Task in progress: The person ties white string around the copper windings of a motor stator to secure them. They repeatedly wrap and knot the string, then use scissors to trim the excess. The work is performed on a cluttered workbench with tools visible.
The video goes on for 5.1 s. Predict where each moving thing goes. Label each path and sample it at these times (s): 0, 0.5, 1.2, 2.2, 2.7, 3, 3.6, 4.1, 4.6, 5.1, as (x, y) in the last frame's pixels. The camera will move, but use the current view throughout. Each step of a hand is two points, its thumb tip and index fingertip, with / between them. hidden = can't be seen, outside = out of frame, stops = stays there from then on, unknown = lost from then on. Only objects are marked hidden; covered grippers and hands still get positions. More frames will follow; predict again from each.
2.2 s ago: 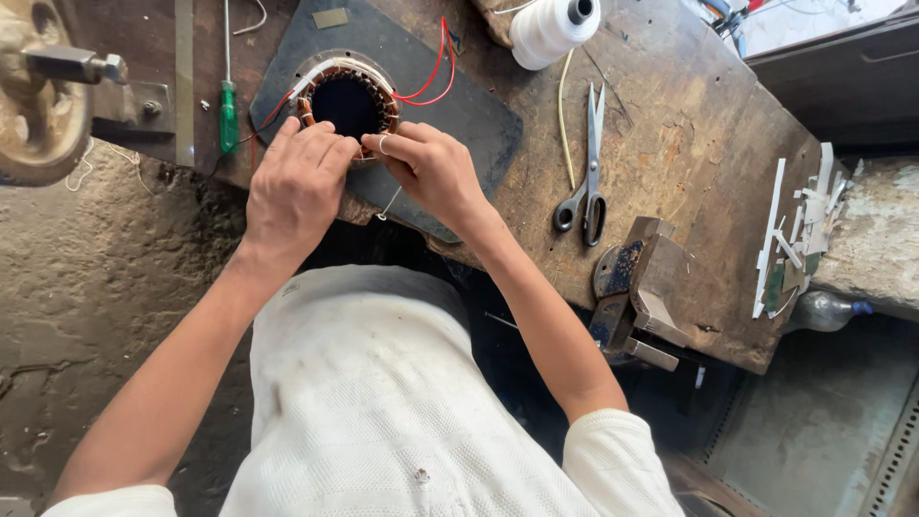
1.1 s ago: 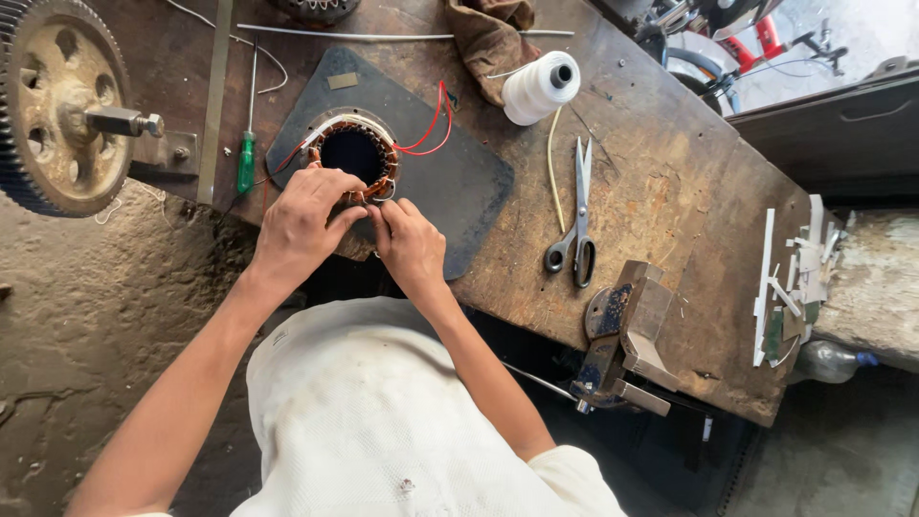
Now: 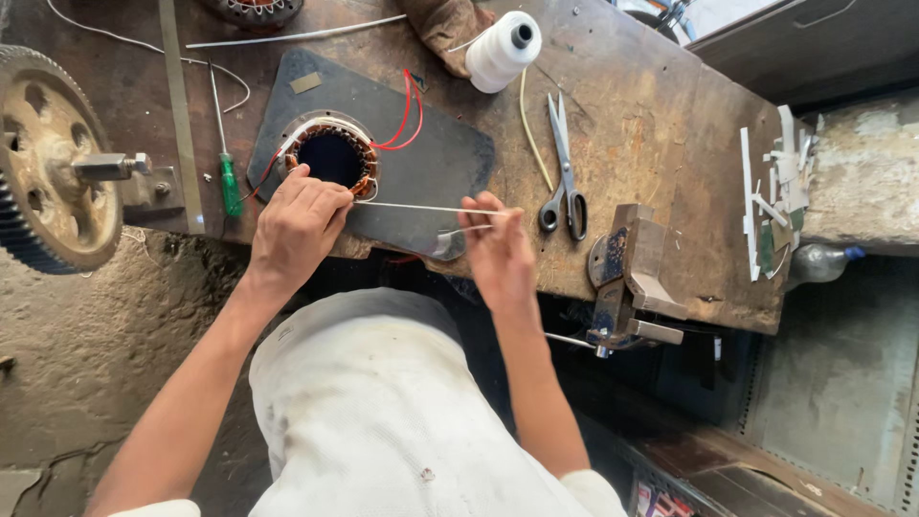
copper-wound stator laced with white string: (329, 158) (323, 165) (328, 181) (334, 188) (322, 168) (323, 168) (323, 165) (323, 165) (322, 162) (312, 154)
length of white string: (428, 208) (460, 270) (341, 171) (346, 178) (343, 214) (350, 231) (355, 225) (362, 212) (362, 234) (354, 207)
left hand: (353, 200)/(351, 191) (337, 217)/(341, 199) (338, 236)/(336, 212) (340, 242)/(336, 210) (337, 221)/(321, 188) (339, 222)/(324, 194) (341, 215)/(323, 190) (338, 220)/(326, 187) (336, 215)/(334, 184) (331, 204)/(333, 178)
right hand: (516, 203)/(492, 219) (596, 329)/(602, 317) (385, 195)/(367, 175) (377, 203)/(349, 195) (375, 222)/(385, 222) (363, 227)/(371, 229) (373, 232)/(378, 234) (369, 248)/(379, 263) (452, 295)/(456, 282) (334, 203)/(337, 192)

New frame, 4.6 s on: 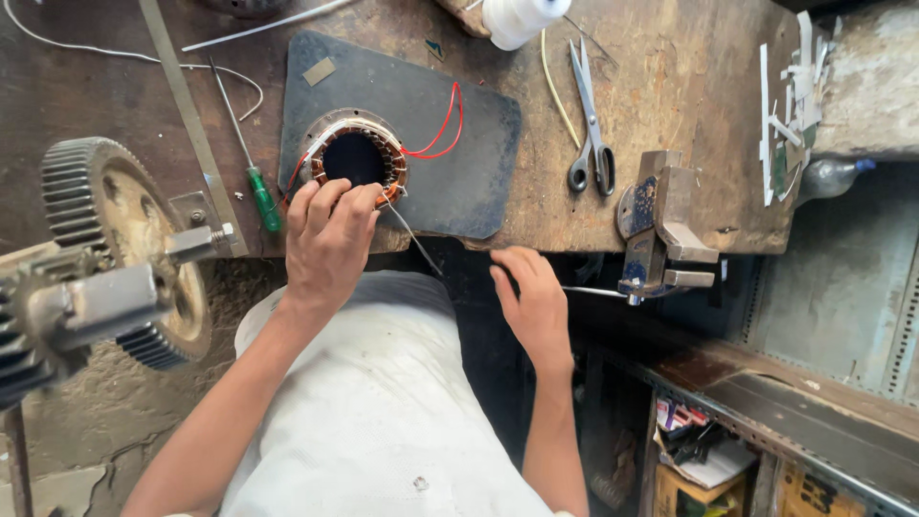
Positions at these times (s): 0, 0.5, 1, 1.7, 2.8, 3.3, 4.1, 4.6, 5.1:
length of white string: (406, 230) (392, 202) (391, 210) (390, 201) (389, 197) (396, 197) (405, 192) (437, 201) (427, 195)
left hand: (374, 213)/(373, 185) (372, 204)/(372, 179) (366, 208)/(367, 185) (369, 207)/(366, 185) (365, 205)/(368, 196) (373, 203)/(372, 184) (395, 191)/(382, 178) (391, 194)/(386, 189) (386, 195)/(381, 190)
right hand: (497, 274)/(500, 260) (374, 203)/(374, 190) (391, 202)/(375, 189) (389, 202)/(405, 229) (388, 191)/(376, 180) (404, 197)/(403, 193) (406, 182)/(407, 175) (389, 195)/(370, 179) (404, 193)/(408, 155)

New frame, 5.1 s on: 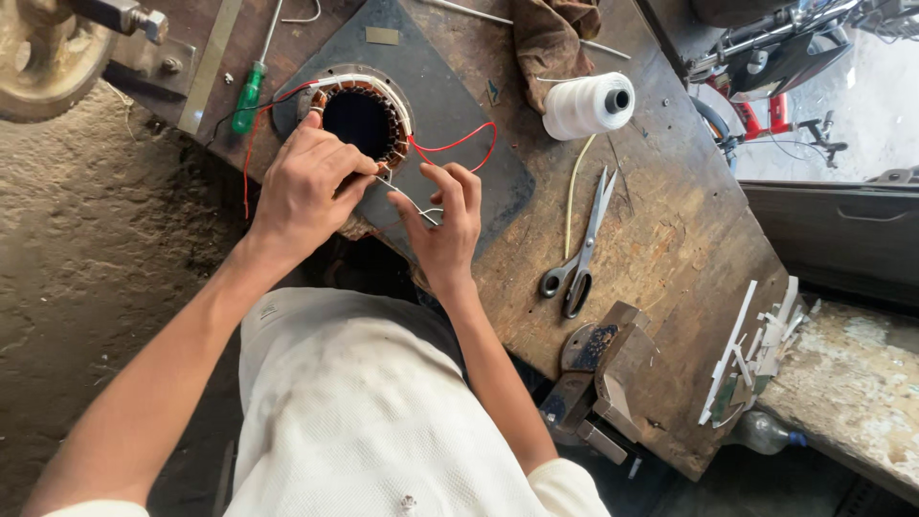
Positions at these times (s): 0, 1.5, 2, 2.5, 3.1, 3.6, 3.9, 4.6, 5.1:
copper-wound stator laced with white string: (356, 121) (351, 138) (353, 141) (356, 139) (356, 145) (356, 145) (356, 145) (356, 145) (383, 156)
length of white string: (409, 201) (405, 187) (378, 189) (368, 204) (383, 207) (380, 199) (397, 200) (352, 251) (432, 234)
left hand: (372, 177)/(370, 167) (330, 211)/(359, 209) (345, 217)/(352, 210) (355, 206)/(355, 186) (354, 216)/(365, 194) (323, 206)/(339, 193) (343, 215)/(357, 209) (338, 221)/(360, 217) (415, 209)/(422, 203)
right hand: (389, 183)/(415, 151) (384, 199)/(391, 165) (370, 198)/(369, 176) (371, 208)/(378, 208) (373, 218)/(374, 208) (376, 205)/(385, 200) (374, 209)/(388, 199) (390, 219)/(373, 208) (434, 201)/(442, 189)

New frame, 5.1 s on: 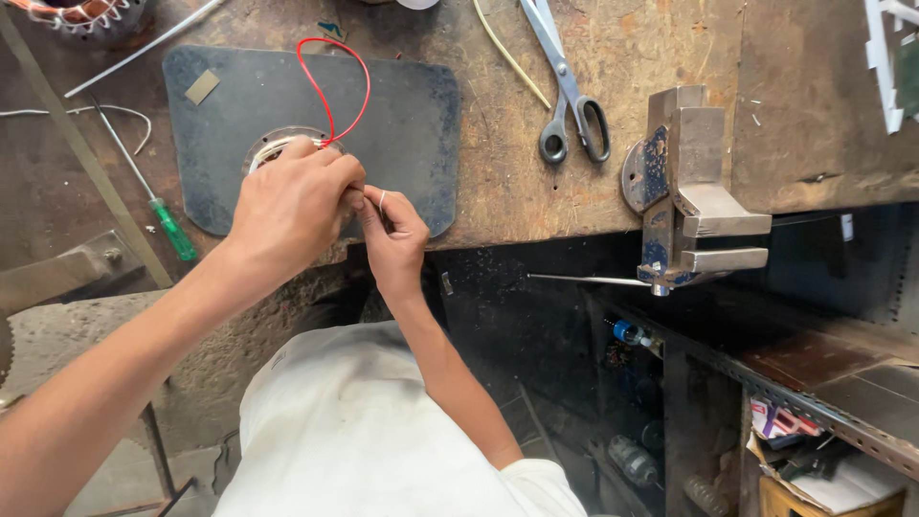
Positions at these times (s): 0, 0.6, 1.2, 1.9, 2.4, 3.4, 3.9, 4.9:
copper-wound stator laced with white string: (294, 175) (319, 189) (314, 186) (314, 176) (326, 190) (270, 176) stops
black-handled scissors: (566, 82) (566, 82) (566, 82) (566, 82) (566, 82) (566, 82) (572, 68) (423, 196)
length of white string: (381, 204) (408, 172) (398, 161) (415, 139) (413, 152) (353, 262) (282, 232) (259, 238)
left hand: (349, 197)/(348, 187) (367, 205)/(358, 192) (358, 198)/(358, 182) (365, 186)/(359, 194) (333, 160)/(331, 155) (328, 234)/(326, 240) (327, 209)/(318, 225) (338, 236)/(325, 236)
right hand: (348, 179)/(352, 161) (372, 199)/(371, 195) (372, 203)/(366, 204) (371, 193)/(362, 202) (358, 189)/(354, 184) (455, 307)/(458, 304) (575, 134)/(602, 80) (468, 200)/(444, 207)

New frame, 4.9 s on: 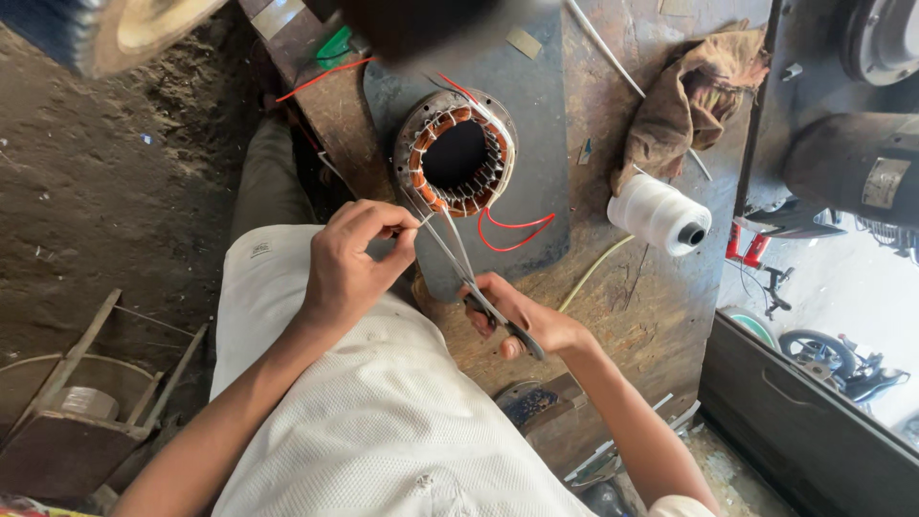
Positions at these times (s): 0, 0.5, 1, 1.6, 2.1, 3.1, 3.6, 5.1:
stator with loose copper windings: outside outside outside hidden hidden outside (466, 215) (486, 177)
black-handled scissors: (475, 292) (451, 270) (566, 320) (581, 336) stops
length of white string: (427, 218) (414, 243) outside (567, 277) (598, 321) stops
left hand: (411, 230)/(409, 221) (406, 251)/(406, 237) outside outside (490, 151)/(543, 67) (666, 40)/outside (456, 206)/(464, 185) (454, 225)/(462, 212)
right hand: (503, 356)/(457, 292) (462, 346)/(442, 266) (577, 368)/(589, 327) (562, 311)/(556, 318) (492, 160)/(545, 136) unknown

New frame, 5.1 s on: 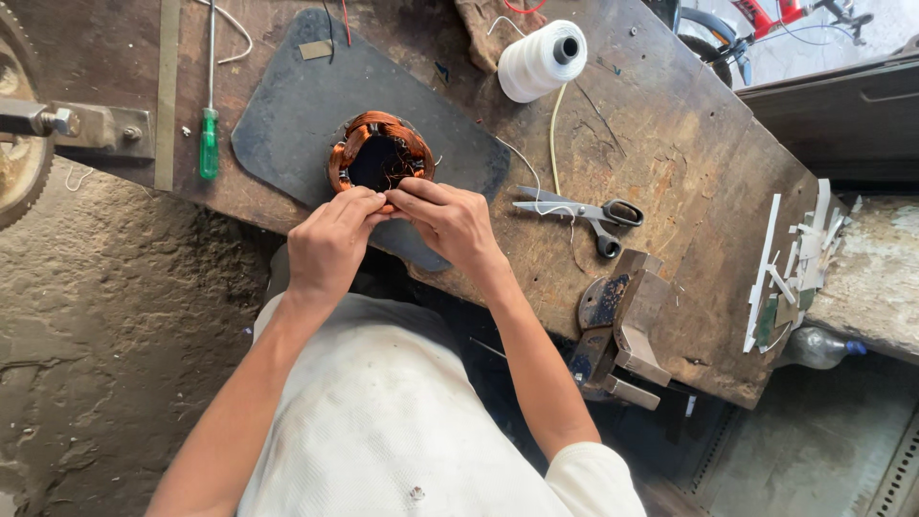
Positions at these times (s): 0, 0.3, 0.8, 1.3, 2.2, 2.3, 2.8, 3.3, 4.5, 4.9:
stator with loose copper windings: (381, 162) (383, 163) (394, 164) (393, 164) (394, 178) (394, 177) (397, 180) (398, 179) (388, 172) (386, 170)
left hand: (384, 212)/(378, 198) (364, 222)/(345, 175) (355, 224)/(350, 173) (369, 214)/(374, 191) (335, 237)/(333, 192) (340, 232)/(353, 187) (362, 224)/(374, 198) (367, 222)/(374, 202) (354, 216)/(366, 189) (355, 222)/(366, 191)
right hand: (403, 210)/(384, 187) (409, 231)/(421, 193) (431, 221)/(453, 187) (385, 220)/(393, 198) (454, 184)/(459, 169) (408, 215)/(435, 194) (381, 235)/(393, 212) (377, 228)/(391, 209) (368, 226)/(384, 197) (372, 226)/(386, 198)

